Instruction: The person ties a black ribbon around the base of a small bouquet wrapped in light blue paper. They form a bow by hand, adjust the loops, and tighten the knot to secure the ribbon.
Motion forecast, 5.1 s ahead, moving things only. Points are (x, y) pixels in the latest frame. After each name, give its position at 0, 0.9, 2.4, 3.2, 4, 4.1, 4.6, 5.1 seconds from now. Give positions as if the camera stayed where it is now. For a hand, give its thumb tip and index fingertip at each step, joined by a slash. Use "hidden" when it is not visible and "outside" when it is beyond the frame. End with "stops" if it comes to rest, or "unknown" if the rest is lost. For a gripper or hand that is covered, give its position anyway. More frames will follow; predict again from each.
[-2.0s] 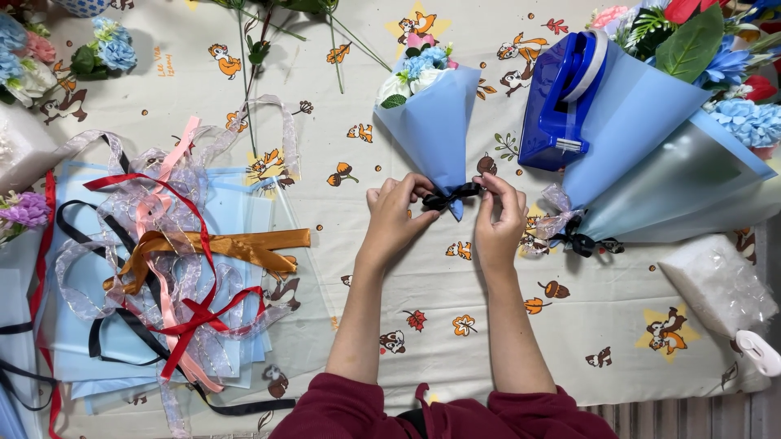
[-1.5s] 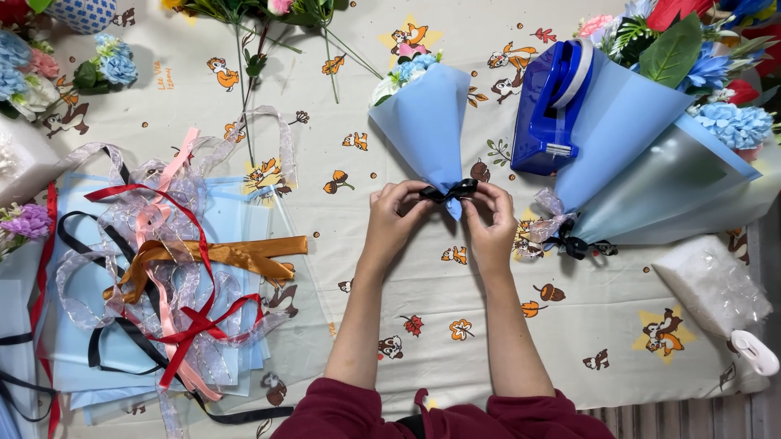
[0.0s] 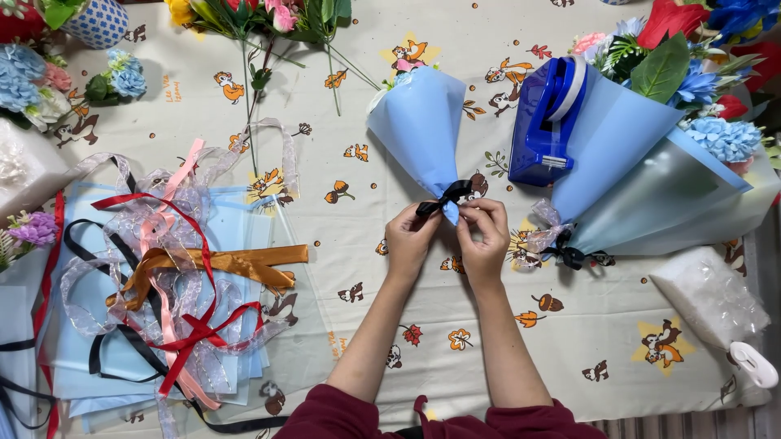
black ribbon bow: (445, 199) (440, 199) (446, 211) (451, 202) (445, 203) (441, 204) (427, 208) (424, 208)
left hand: (443, 212)/(443, 207) (441, 212)/(438, 205) (446, 223)/(445, 214) (450, 223)/(446, 221) (436, 216)/(428, 206) (426, 218)/(416, 208) (406, 213)/(410, 204) (420, 215)/(414, 214)
right hand: (460, 213)/(460, 209) (455, 217)/(453, 217) (451, 217)/(454, 209) (461, 209)/(472, 212) (461, 195)/(467, 189) (461, 190)/(467, 185) (452, 190)/(448, 185) (428, 205)/(420, 202)

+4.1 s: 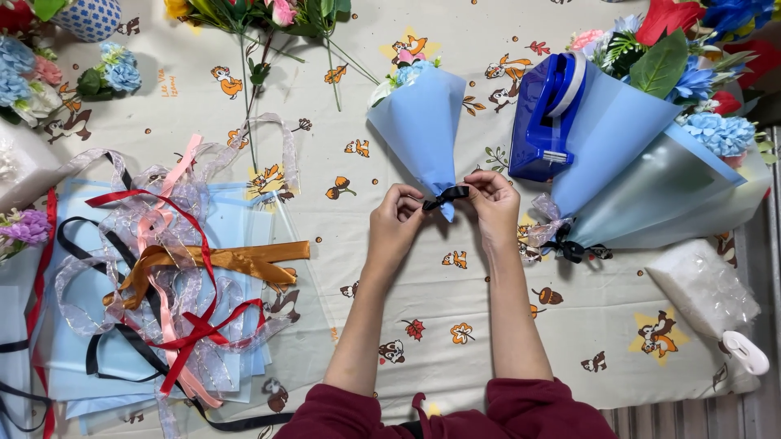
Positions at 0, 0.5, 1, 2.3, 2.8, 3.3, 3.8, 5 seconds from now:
black ribbon bow: (444, 196) (431, 199) stops
left hand: (429, 210)/(420, 200) (410, 205)/(414, 196) (424, 207)/(417, 207) (417, 209)/(411, 212) (422, 225)/(414, 201) (421, 208)/(415, 197) stops
right hand: (463, 182)/(469, 177) (456, 181)/(452, 177) (431, 197)/(424, 194) (422, 202)/(425, 202) (432, 194)/(427, 190) (424, 206)/(427, 192) (444, 190)/(448, 184) (424, 198)/(428, 201)

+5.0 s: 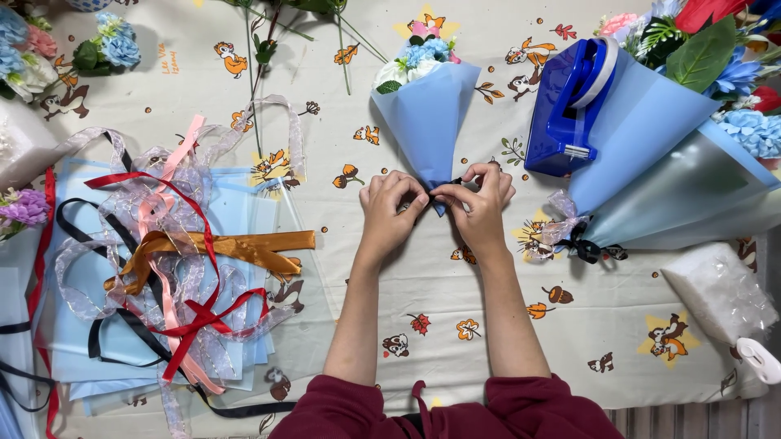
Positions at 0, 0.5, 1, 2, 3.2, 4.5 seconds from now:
small bouquet in light blue paper: (426, 117) (424, 116) (423, 117) (431, 112) (484, 108) (778, 220)
black ribbon bow: (437, 195) (436, 194) (435, 193) (463, 184) hidden (652, 279)
left hand: (429, 198)/(422, 202) (391, 172)/(406, 179) (378, 170)/(399, 177) (384, 173)/(402, 179) (389, 167)/(407, 176) (405, 182)/(418, 185)
right hand: (435, 191)/(439, 194) (475, 176)/(468, 177) (435, 217)/(450, 208) (466, 192)/(468, 183) (482, 190)/(483, 178) (643, 280)/(652, 278)

